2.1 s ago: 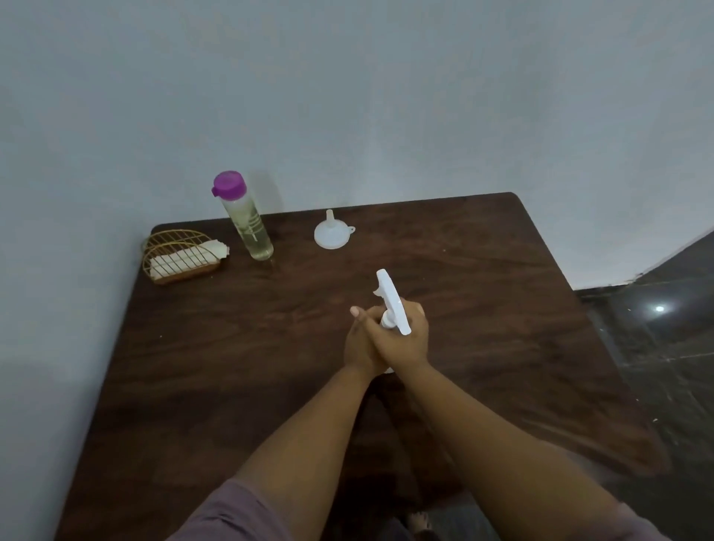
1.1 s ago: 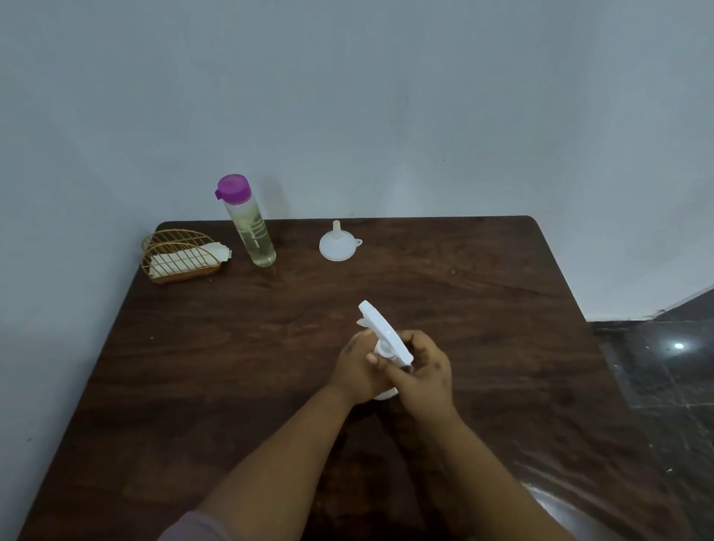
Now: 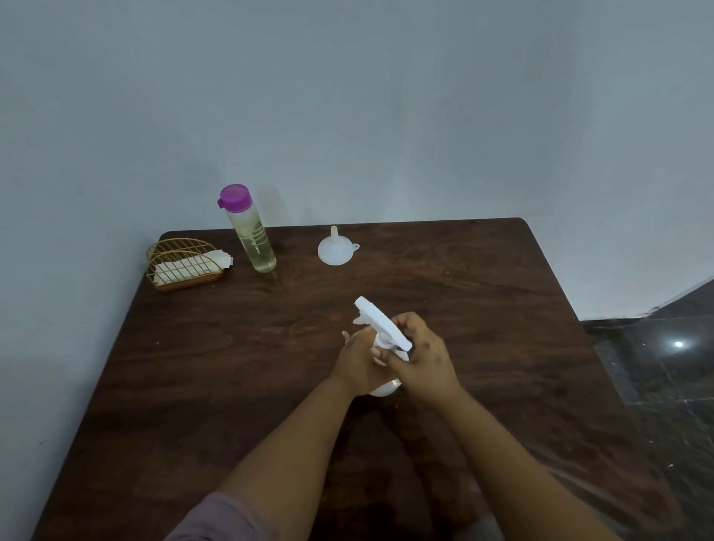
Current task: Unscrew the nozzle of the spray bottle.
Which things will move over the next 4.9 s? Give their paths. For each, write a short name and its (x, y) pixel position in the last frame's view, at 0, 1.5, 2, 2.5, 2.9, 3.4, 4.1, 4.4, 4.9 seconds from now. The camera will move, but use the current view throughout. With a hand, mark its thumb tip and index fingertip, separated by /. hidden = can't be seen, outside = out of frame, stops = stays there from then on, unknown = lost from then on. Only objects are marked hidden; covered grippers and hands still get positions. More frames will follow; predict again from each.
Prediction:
white spray nozzle with tube: (383, 328) (372, 342) (370, 340) (375, 336) (410, 289) (466, 261) (537, 283) (542, 273) (625, 255)
left hand: (403, 362)/(396, 349) (403, 372)/(379, 342) unknown
right hand: (375, 349)/(389, 331) (384, 351)/(366, 330) (382, 361)/(363, 328) (385, 347)/(378, 343) (397, 316)/(413, 317) (451, 292)/(477, 302) (521, 295)/(567, 330) (522, 287)/(561, 310) (585, 266)/(607, 291)

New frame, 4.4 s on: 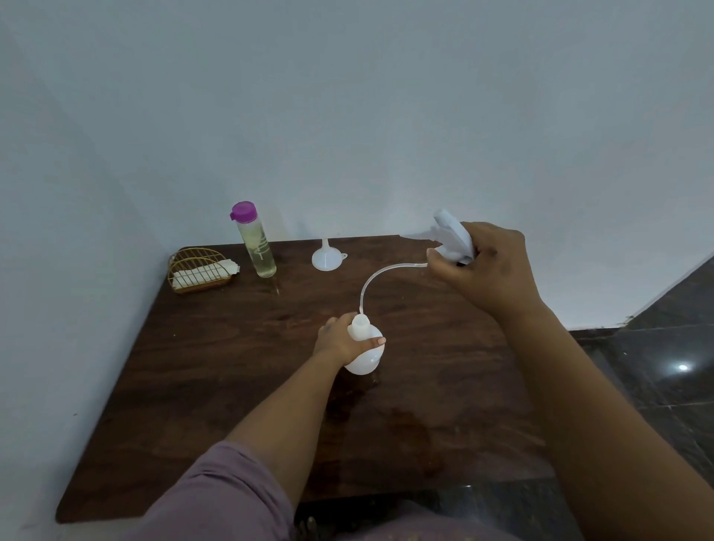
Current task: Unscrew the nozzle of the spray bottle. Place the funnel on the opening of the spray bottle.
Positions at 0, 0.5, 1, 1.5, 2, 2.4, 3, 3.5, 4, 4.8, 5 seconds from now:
white spray nozzle with tube: (451, 238) (500, 222) (488, 293) (454, 360) (453, 371) (452, 371) (446, 378) stops
white plastic funnel: (327, 258) (327, 258) (327, 258) (327, 258) (327, 258) (327, 258) (327, 258) (327, 258) (329, 259) (340, 259) (349, 255)
left hand: (384, 338)/(358, 318) (386, 322)/(352, 298) (382, 306)/(362, 284) (376, 319)/(341, 292) (371, 336)/(338, 303) (382, 340)/(340, 303) (311, 278)/(288, 276) (308, 262)/(297, 263) (315, 237)/(310, 248) (329, 235)/(326, 244) (338, 244)/(330, 239)
right hand: (439, 248)/(465, 262) (478, 232)/(492, 246) (473, 302)/(483, 279) (460, 381)/(458, 355) (466, 382)/(451, 355) (461, 372)/(456, 342) (386, 293)/(376, 273) (355, 264)/(355, 258) (345, 257)/(347, 253) (348, 247)/(348, 254) (365, 239)/(364, 247)

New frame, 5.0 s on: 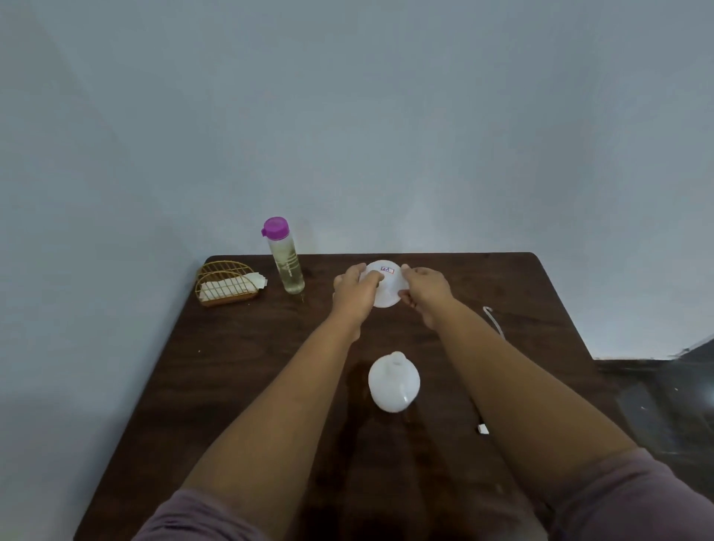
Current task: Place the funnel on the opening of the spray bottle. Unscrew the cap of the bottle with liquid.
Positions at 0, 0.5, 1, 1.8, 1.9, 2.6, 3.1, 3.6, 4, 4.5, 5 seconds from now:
white plastic funnel: (386, 282) (410, 320) (400, 327) (401, 345) (401, 347) (399, 349) stops
clear bottle of yellowish liquid: (287, 264) (287, 264) (287, 264) (287, 264) (287, 264) (287, 264) (287, 264) (287, 264) (287, 264) (286, 261) (297, 319)
purple bottle cap: (276, 228) (276, 228) (276, 228) (276, 228) (276, 228) (276, 228) (276, 228) (276, 228) (276, 228) (273, 232) (280, 273)
left hand: (376, 272)/(366, 264) (407, 326)/(385, 295) (377, 328)/(382, 321) (377, 348)/(382, 336) (376, 349)/(381, 338) (373, 350)/(373, 338) (358, 336)/(343, 318) (313, 286)/(284, 265) (281, 267)/(241, 241) (292, 258)/(281, 247) (310, 310)/(288, 283)
right hand: (405, 266)/(402, 273) (434, 291)/(428, 300) (429, 314)/(421, 309) (425, 334)/(422, 329) (425, 336)/(422, 329) (423, 334)/(423, 326) (419, 322)/(423, 310) (355, 271)/(363, 252) (278, 228)/(294, 205) (269, 242)/(272, 219) (271, 282)/(284, 265)

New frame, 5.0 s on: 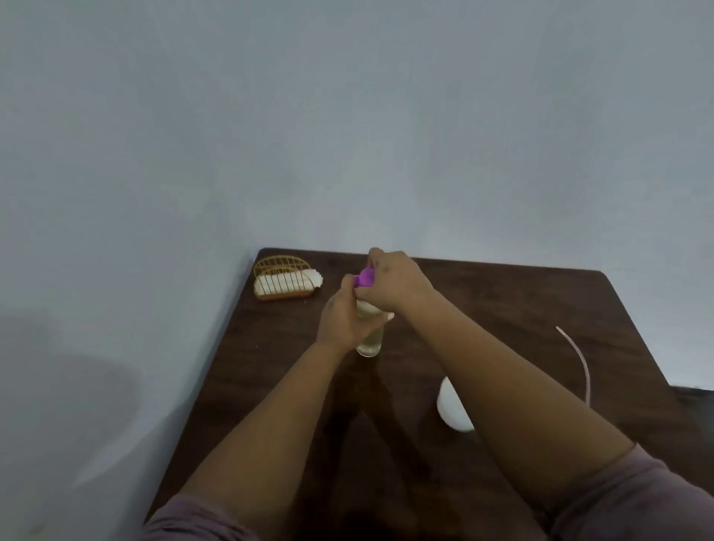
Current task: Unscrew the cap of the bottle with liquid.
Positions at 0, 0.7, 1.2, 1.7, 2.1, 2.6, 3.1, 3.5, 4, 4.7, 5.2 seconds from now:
clear bottle of yellowish liquid: (370, 325) (378, 418) (376, 418) (374, 416) (375, 415) (375, 416) (375, 419) (374, 422) (375, 418) (375, 422) (375, 413)
purple bottle cap: (366, 278) (370, 385) (369, 389) (367, 393) (371, 405) (373, 400) (369, 387) (368, 382) (371, 392) (372, 394) (382, 380)
left hand: (391, 318)/(366, 287) (398, 414)/(379, 387) (396, 401)/(386, 377) (389, 414)/(383, 375) (392, 417)/(398, 385) (390, 419)/(392, 391) (390, 419)/(395, 389) (392, 423)/(396, 393) (389, 420)/(389, 396) (391, 424)/(393, 387) (389, 420)/(388, 393)
right hand: (358, 287)/(370, 269) (366, 403)/(370, 366) (344, 372)/(367, 370) (354, 389)/(363, 376) (335, 371)/(364, 348) (349, 379)/(377, 365) (363, 394)/(364, 372) (358, 387)/(373, 369) (374, 402)/(361, 371) (391, 418)/(354, 391) (391, 403)/(361, 374)

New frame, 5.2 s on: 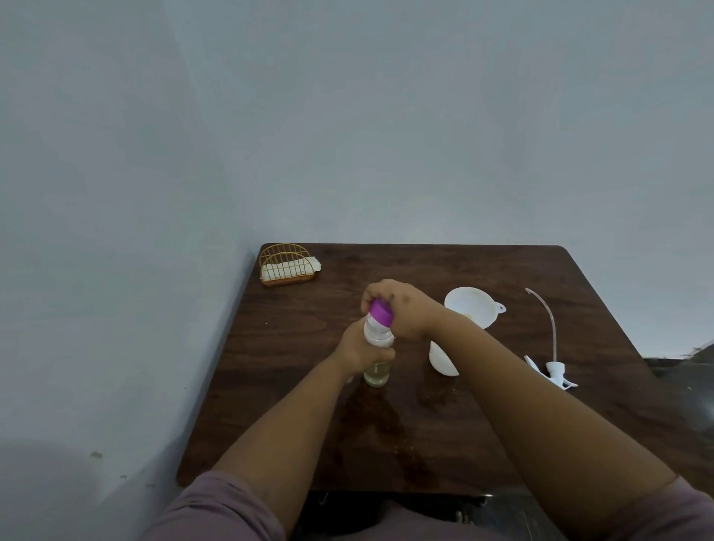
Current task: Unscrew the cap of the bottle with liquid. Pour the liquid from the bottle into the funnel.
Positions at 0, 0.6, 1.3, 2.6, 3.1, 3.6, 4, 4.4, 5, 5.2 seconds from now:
clear bottle of yellowish liquid: (377, 356) (379, 352) (380, 348) (380, 348) (380, 348) (378, 346) (397, 365) (499, 398) (546, 299) (527, 288)
purple bottle cap: (382, 312) (405, 317) (444, 358) (556, 420) stops
left hand: (389, 357)/(387, 338) (399, 359)/(383, 322) (403, 364)/(347, 343) (464, 415)/(420, 381) (399, 385)/(374, 365) (367, 364)/(363, 339) (371, 347)/(378, 341) (444, 352)/(439, 335) (489, 338)/(437, 286) (493, 341)/(443, 282)
right hand: (390, 334)/(364, 311) (397, 343)/(400, 306) (432, 383)/(439, 342) (547, 434)/(568, 406) (430, 392)/(431, 375) (364, 352)/(372, 317) (386, 372)/(387, 333) (484, 405)/(486, 362) (541, 321)/(540, 294) (517, 305)/(513, 279)

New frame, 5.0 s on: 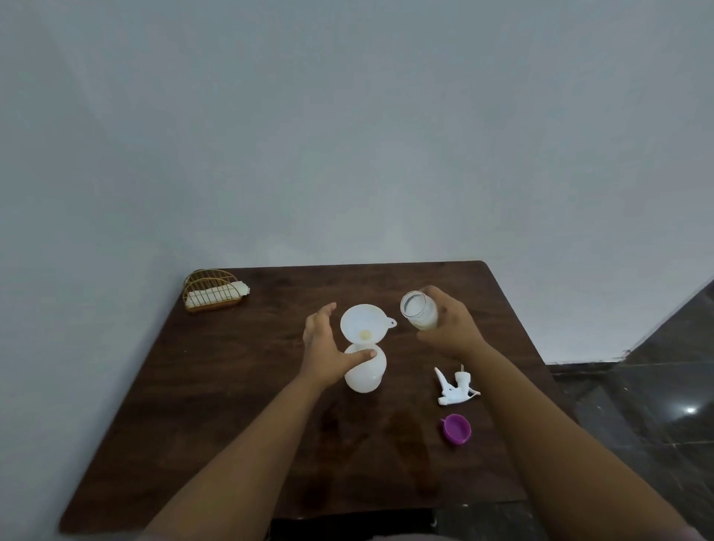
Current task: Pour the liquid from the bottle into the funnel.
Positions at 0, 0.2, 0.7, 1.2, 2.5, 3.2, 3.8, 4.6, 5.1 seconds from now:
clear bottle of yellowish liquid: (425, 312) (412, 303) (404, 297) (400, 290) (399, 285) stops
left hand: (376, 353)/(334, 305) (379, 355)/(343, 301) (377, 341)/(357, 304) stops
right hand: (421, 333)/(417, 308) (404, 320)/(399, 295) (383, 319)/(381, 292) (378, 315)/(372, 291) (377, 306)/(372, 287) (379, 306)/(373, 287) (383, 303)/(373, 282) stops

